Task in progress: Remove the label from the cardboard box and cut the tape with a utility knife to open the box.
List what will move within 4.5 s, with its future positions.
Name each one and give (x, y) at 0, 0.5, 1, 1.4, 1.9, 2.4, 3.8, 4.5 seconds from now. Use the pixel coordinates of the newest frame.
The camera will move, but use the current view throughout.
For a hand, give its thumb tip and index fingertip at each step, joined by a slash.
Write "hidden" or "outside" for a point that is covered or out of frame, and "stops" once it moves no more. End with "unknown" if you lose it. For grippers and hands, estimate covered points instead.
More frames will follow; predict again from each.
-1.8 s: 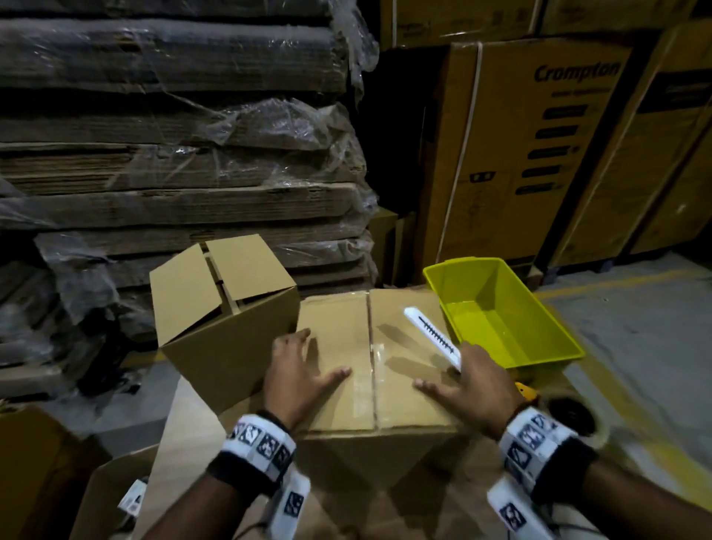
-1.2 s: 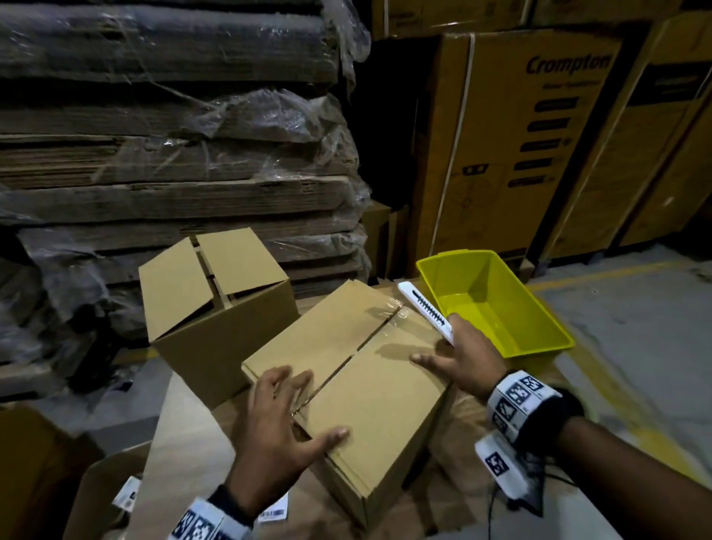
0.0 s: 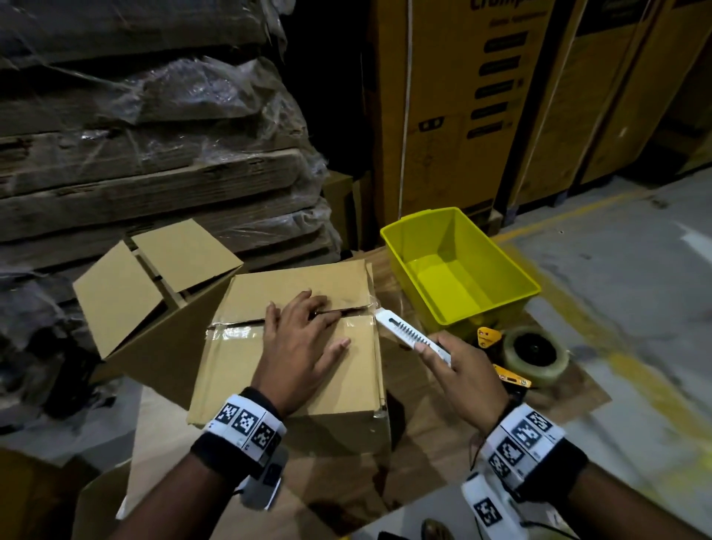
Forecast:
taped cardboard box of products: (295, 354) (295, 354) (295, 354) (295, 354) (295, 354) (293, 358) (325, 357) (327, 344)
white utility knife: (414, 337) (411, 322) (414, 340) (456, 372) (460, 390) (439, 374) (441, 386) (441, 386)
left hand: (345, 338)/(339, 314) (349, 334)/(340, 317) (347, 331)/(337, 314) (345, 341)/(340, 314) (341, 343)/(335, 315) (340, 346)/(332, 312) (228, 435)/(225, 433) (259, 408)/(257, 378)
right hand: (420, 343)/(420, 353) (417, 323)/(417, 330) (418, 339)/(419, 345) (452, 390)/(461, 389) (464, 411)/(470, 399) (450, 407)/(453, 397) (384, 236)/(393, 249) (428, 283)/(433, 275)

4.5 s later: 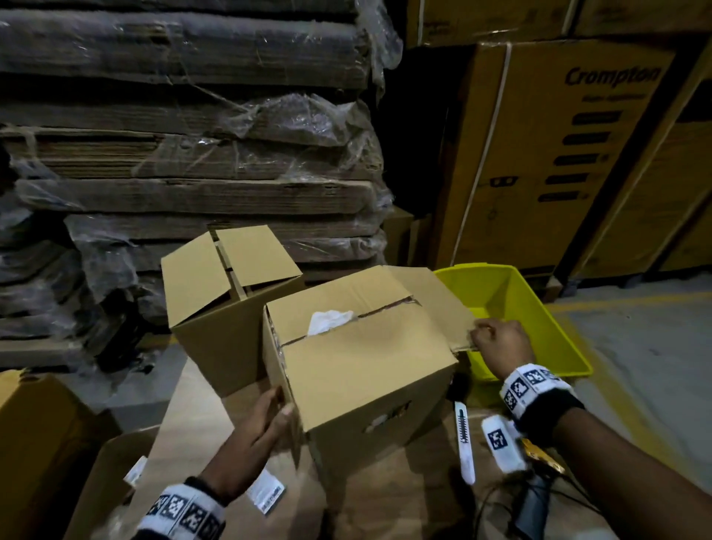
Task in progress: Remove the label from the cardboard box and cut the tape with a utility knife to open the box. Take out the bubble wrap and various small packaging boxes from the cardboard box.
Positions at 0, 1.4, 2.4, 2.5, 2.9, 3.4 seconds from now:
taped cardboard box of products: (362, 367) (355, 361) (356, 383) stops
bubble wrap: (329, 322) (329, 322) (327, 347) (324, 346) (331, 336) (377, 306)
left hand: (291, 408)/(292, 381) (310, 310)/(305, 316) (319, 391)/(316, 375) (309, 383)/(307, 353) (328, 398)/(311, 313) (367, 329)/(380, 298)
right hand: (472, 334)/(478, 328) (433, 303)/(424, 295) (358, 366)/(372, 305) (360, 372)/(371, 305) (371, 344)/(367, 306) (395, 333)/(400, 272)

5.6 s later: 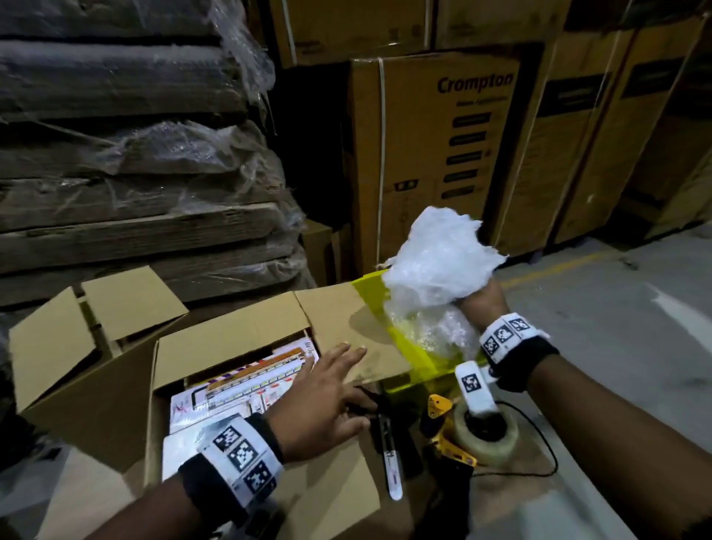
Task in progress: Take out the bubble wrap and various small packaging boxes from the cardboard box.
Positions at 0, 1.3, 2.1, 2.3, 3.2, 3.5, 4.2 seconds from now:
taped cardboard box of products: (250, 412) (250, 412) (260, 427) (256, 420) (292, 410) (288, 413) (271, 409)
bubble wrap: (438, 278) (397, 316) (395, 324) stops
left hand: (371, 422)/(378, 397) (293, 448)/(294, 389) (184, 447)/(174, 398) (183, 449)/(167, 387) (200, 413)/(197, 369) (197, 407)/(196, 374) (208, 484)/(197, 427)
right hand: (449, 284)/(460, 270) (398, 345)/(406, 328) (252, 367)/(236, 350) (248, 328)/(234, 287) (292, 319)/(302, 284) (285, 316)/(302, 276) (326, 394)/(333, 342)

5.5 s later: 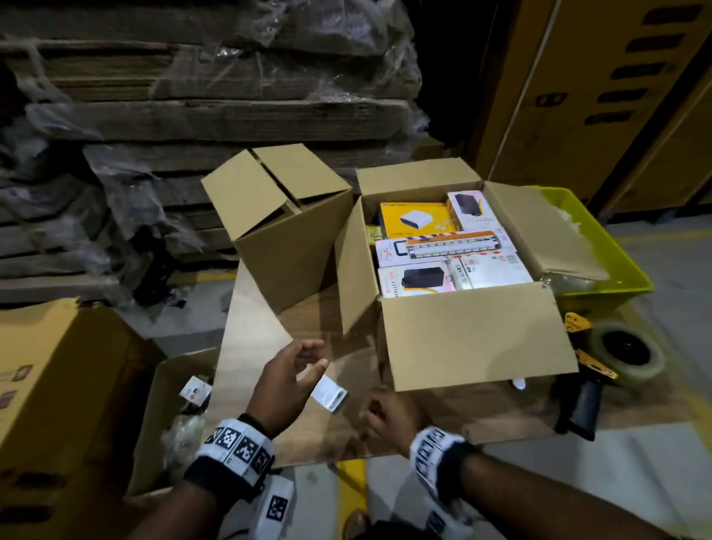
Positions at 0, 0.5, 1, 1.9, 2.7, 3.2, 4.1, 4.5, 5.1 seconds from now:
taped cardboard box of products: (451, 278) (451, 278) (451, 278) (454, 276) (446, 276) (441, 273) (448, 264) stops
empty cardboard box: (283, 220) (283, 220) (283, 220) (283, 220) (283, 220) (283, 220) (279, 219) (245, 220) (221, 263)
white barcode label: (327, 392) (322, 388) (394, 408) (555, 380) hidden hidden hidden hidden hidden
left hand: (324, 362)/(323, 347) (313, 369)/(312, 356) (356, 327)/(359, 312) (422, 325)/(423, 300) (443, 320)/(424, 299) (431, 318)/(415, 297) (261, 232)/(223, 205) (227, 233)/(193, 218) (134, 274)/(140, 276)
right hand: (363, 414)/(369, 412) (326, 400)/(337, 371) (408, 425)/(438, 414) (536, 390)/(538, 391) (521, 286)/(518, 275) (496, 286)/(489, 279) (323, 203)/(335, 177) (280, 220)/(297, 182) (300, 300)/(293, 257)

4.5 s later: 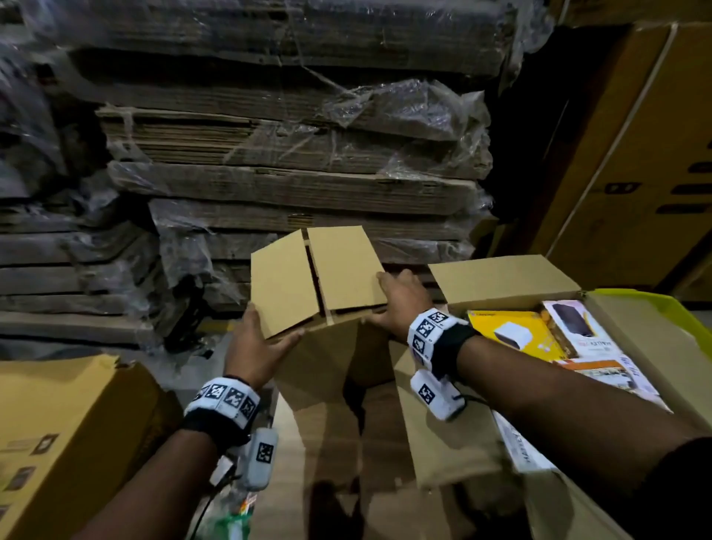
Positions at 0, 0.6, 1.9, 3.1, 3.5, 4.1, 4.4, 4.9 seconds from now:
taped cardboard box of products: (556, 390) (575, 409) (598, 400) stops
empty cardboard box: (320, 312) (286, 356) (330, 410) (345, 410) (348, 417) (351, 438) (333, 432) (313, 430)
left hand: (304, 330)/(267, 308) (199, 372)/(203, 372) (244, 435)/(198, 466) (354, 446)/(306, 378) (316, 469)/(297, 411) outside/(320, 472) (377, 496)/(337, 488) (335, 495)/(306, 496)
right hand: (363, 319)/(381, 276) (398, 441)/(386, 376) (402, 463)/(372, 401) (518, 405)/(514, 373) (508, 394)/(495, 360) (505, 368)/(499, 331) (489, 383)/(484, 346) (434, 479)/(421, 432)

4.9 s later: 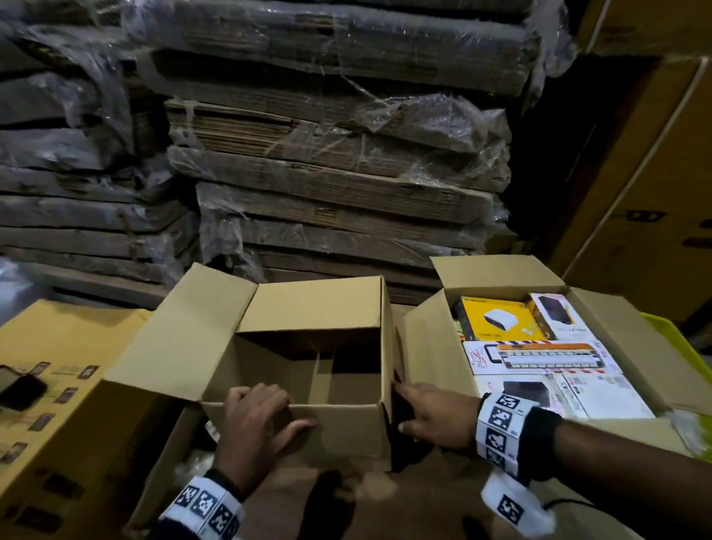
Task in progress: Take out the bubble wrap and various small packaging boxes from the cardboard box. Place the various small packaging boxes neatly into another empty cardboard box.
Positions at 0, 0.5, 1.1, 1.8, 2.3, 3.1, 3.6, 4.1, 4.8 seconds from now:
empty cardboard box: (303, 370) (331, 380) (332, 363) (337, 357) (324, 355) stops
small white Portronics box: (604, 396) (604, 396) (604, 396) (604, 396) (604, 396) (604, 396) (604, 396) (632, 385) (658, 334)
left hand: (312, 417)/(289, 417) (354, 436)/(325, 427) (356, 429)/(328, 426) (358, 427)/(338, 416) (415, 402)/(411, 382) (504, 441)/(493, 406) (559, 452)/(546, 412) (590, 452)/(561, 415) (586, 407)/(526, 334)
right hand: (397, 424)/(395, 391) (387, 338)/(385, 297) (396, 247)/(401, 226) (390, 281)/(395, 266) (526, 305)/(521, 304) (560, 400)/(603, 355) (564, 396)/(617, 364) (597, 376)/(639, 333) (654, 326)/(633, 309)

